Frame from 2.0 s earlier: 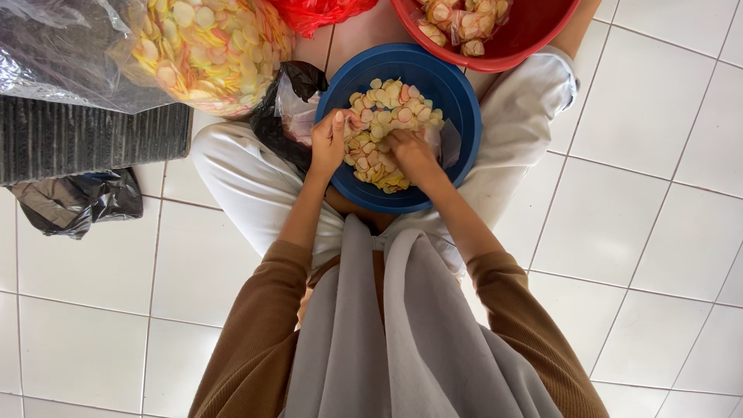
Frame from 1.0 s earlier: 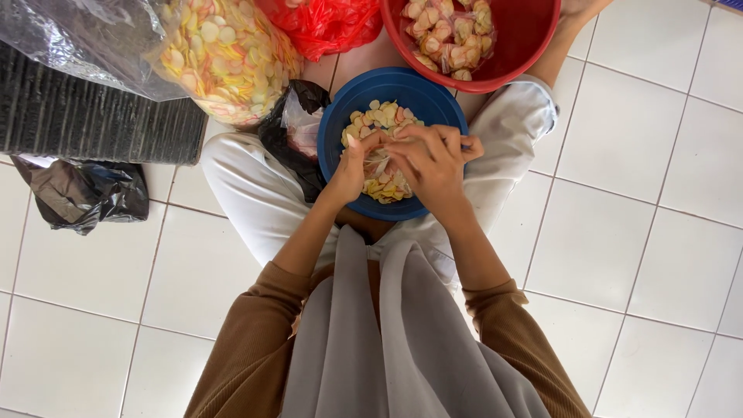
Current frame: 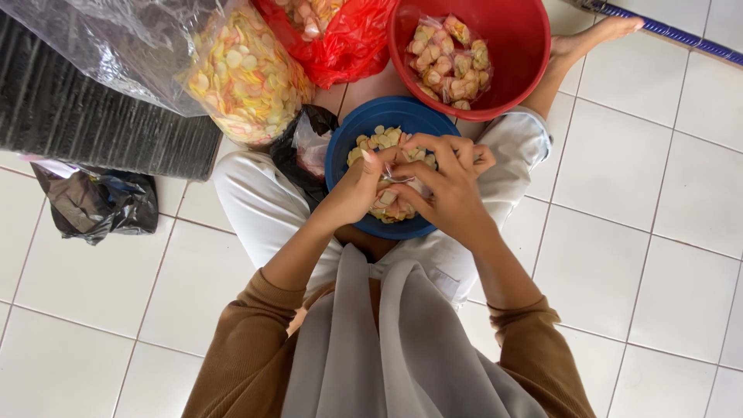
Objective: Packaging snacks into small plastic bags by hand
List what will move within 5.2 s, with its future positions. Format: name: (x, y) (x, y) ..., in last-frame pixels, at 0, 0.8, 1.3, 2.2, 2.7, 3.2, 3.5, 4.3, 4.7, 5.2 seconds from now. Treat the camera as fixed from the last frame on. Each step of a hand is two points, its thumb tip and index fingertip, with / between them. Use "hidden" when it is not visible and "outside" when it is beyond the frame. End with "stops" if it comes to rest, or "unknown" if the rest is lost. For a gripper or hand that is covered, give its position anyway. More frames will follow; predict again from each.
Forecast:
small clear zip bag of crackers: (388, 188) (398, 155) (400, 157) (415, 121) (430, 113) (458, 107) stops
stack of empty clear zip bags: (414, 185) (414, 185) (414, 185) (414, 185) (414, 185) (414, 185) (410, 183) (413, 181) (396, 144) (391, 180)
left hand: (401, 168)/(423, 165) (386, 131)/(389, 145) (396, 143)/(396, 146) (418, 133)/(410, 115) (430, 102)/(428, 96) (414, 139)/(413, 127) (400, 183)/(400, 167) (397, 172)/(399, 163) (386, 163)/(385, 174) (383, 169)/(372, 175)
right hand: (390, 181)/(393, 174) (412, 153)/(415, 146) (417, 150)/(432, 119) (437, 101)/(447, 74) (439, 103)/(439, 106) (461, 128)/(465, 119) (422, 175)/(427, 162) (433, 159)/(430, 159) (405, 160)/(421, 152) (397, 157)/(392, 158)

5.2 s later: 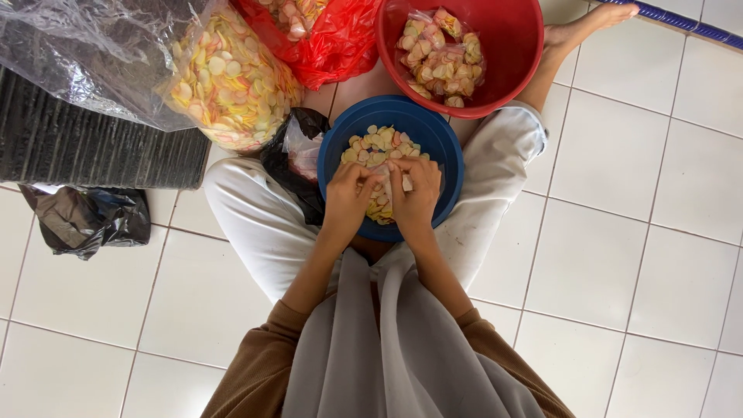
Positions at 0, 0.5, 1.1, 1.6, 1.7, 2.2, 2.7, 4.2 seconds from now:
small clear zip bag of crackers: (377, 176) (375, 170) (371, 185) (364, 224) (358, 226) (357, 196) (356, 157) (354, 162)
stack of empty clear zip bags: (389, 186) hidden hidden (401, 164) stops
left hand: (381, 174)/(369, 181) (375, 184)/(376, 151) (382, 196)/(378, 167) (384, 207)/(394, 203) (376, 207)/(386, 211) (372, 178)/(369, 178) (369, 163)/(359, 140) (369, 169)/(358, 145)
right hand: (394, 162)/(389, 163) (387, 172)/(385, 169) (391, 181)/(372, 180) (380, 220)/(376, 213) (377, 223)/(372, 216) (408, 153)/(407, 144) (370, 177)/(365, 157) (384, 154)/(381, 143)

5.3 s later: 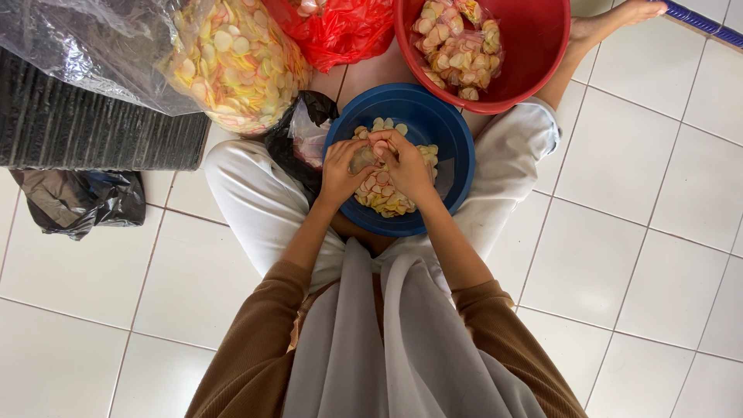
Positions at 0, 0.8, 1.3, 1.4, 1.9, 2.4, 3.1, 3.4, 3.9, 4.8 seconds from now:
small clear zip bag of crackers: (363, 159) (365, 159) (365, 158) (366, 157) (364, 153) (344, 159) (347, 161) stops
round pale cracker: hidden hidden hidden hidden hidden hidden (383, 141) (360, 145) (317, 108) (317, 108)
left hand: (378, 165)/(369, 141) (379, 166)/(372, 143) (377, 165)/(370, 141) (377, 164)/(370, 141) (374, 159)/(365, 136) (330, 140)/(355, 139) (335, 144)/(357, 142) (344, 147)/(367, 145) (342, 148)/(368, 146) (339, 150)/(363, 155)
right hand: (377, 147)/(368, 136) (378, 139)/(370, 130) (380, 140)/(370, 132) (379, 140)/(369, 132) (383, 139)/(373, 130) (370, 158)/(375, 124) (382, 139)/(384, 127) (361, 141)/(354, 131) (364, 142)/(350, 135) (371, 148)/(351, 139)

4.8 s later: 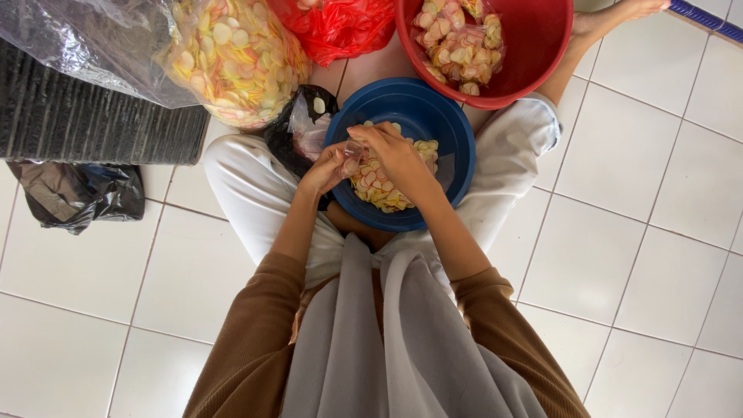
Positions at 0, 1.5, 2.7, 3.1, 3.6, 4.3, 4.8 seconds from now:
small clear zip bag of crackers: (351, 160) (349, 157) (367, 164) (372, 170) (381, 174) (376, 181) (362, 195)
round pale cracker: (319, 104) (343, 102) hidden hidden hidden hidden hidden
left hand: (340, 147)/(364, 152) (332, 144)/(363, 146) (368, 171)/(366, 144) (373, 173)/(373, 148) (372, 164)/(385, 155) (365, 174)/(378, 164) (370, 172)/(379, 206)
right hand: (372, 144)/(352, 136) (348, 99)/(343, 97) (376, 164)/(371, 156) (382, 167)/(377, 163) (392, 167)/(379, 169) (381, 180)/(385, 199) (369, 198)/(360, 208)

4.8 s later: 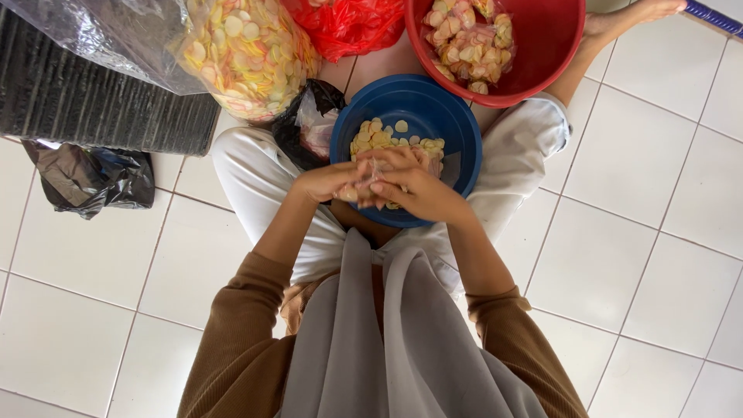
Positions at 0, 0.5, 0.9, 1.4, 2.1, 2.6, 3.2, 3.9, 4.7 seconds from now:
small clear zip bag of crackers: (362, 183) (361, 155) (361, 159) (360, 158) (358, 159) (360, 158) (364, 159) (397, 177) (405, 180)
stack of empty clear zip bags: (433, 164) (433, 164) (423, 159) (430, 140) stops
round pale yellow cracker: hidden hidden hidden hidden hidden hidden (418, 145) (416, 165) hidden
left hand: (371, 161)/(379, 196) (354, 124)/(382, 145) (350, 132)/(380, 151) (352, 134)/(379, 154) (349, 134)/(378, 151) (350, 133)/(379, 150) (361, 138)/(383, 146) (393, 150)/(415, 141) (411, 154)/(431, 175)
right hand: (368, 185)/(360, 196) (382, 183)/(386, 150) (406, 154)/(404, 139) (412, 166)/(412, 153) (400, 147)/(396, 142) (407, 170)/(405, 158) (419, 145)/(415, 137) (421, 164)/(428, 153) (429, 155)/(424, 153)

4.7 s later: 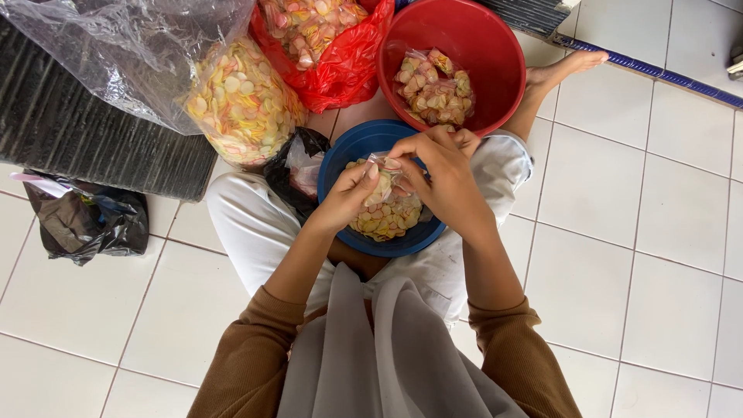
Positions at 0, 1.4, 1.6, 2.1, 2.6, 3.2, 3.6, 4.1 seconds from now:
small clear zip bag of crackers: (378, 181) (360, 171) (349, 174) (354, 173) (355, 177) (353, 182) stops
stack of empty clear zip bags: (405, 163) (405, 163) (405, 163) (405, 146) (395, 156) stops
round pale cracker: hidden hidden hidden hidden hidden (393, 192) (370, 171) hidden
left hand: (381, 159)/(400, 178) (364, 172)/(372, 167) (352, 168)/(362, 167) (355, 166)/(365, 164) (347, 156)/(364, 167) (343, 163)/(366, 170) (354, 181)/(368, 181) (353, 179)/(368, 173)
right hand: (396, 158)/(390, 155) (377, 158)/(362, 158) (394, 139)/(388, 145) (398, 181)/(390, 164) (378, 214)/(379, 201) (389, 190)/(390, 186) (370, 173)/(375, 164) (363, 170)/(356, 160)

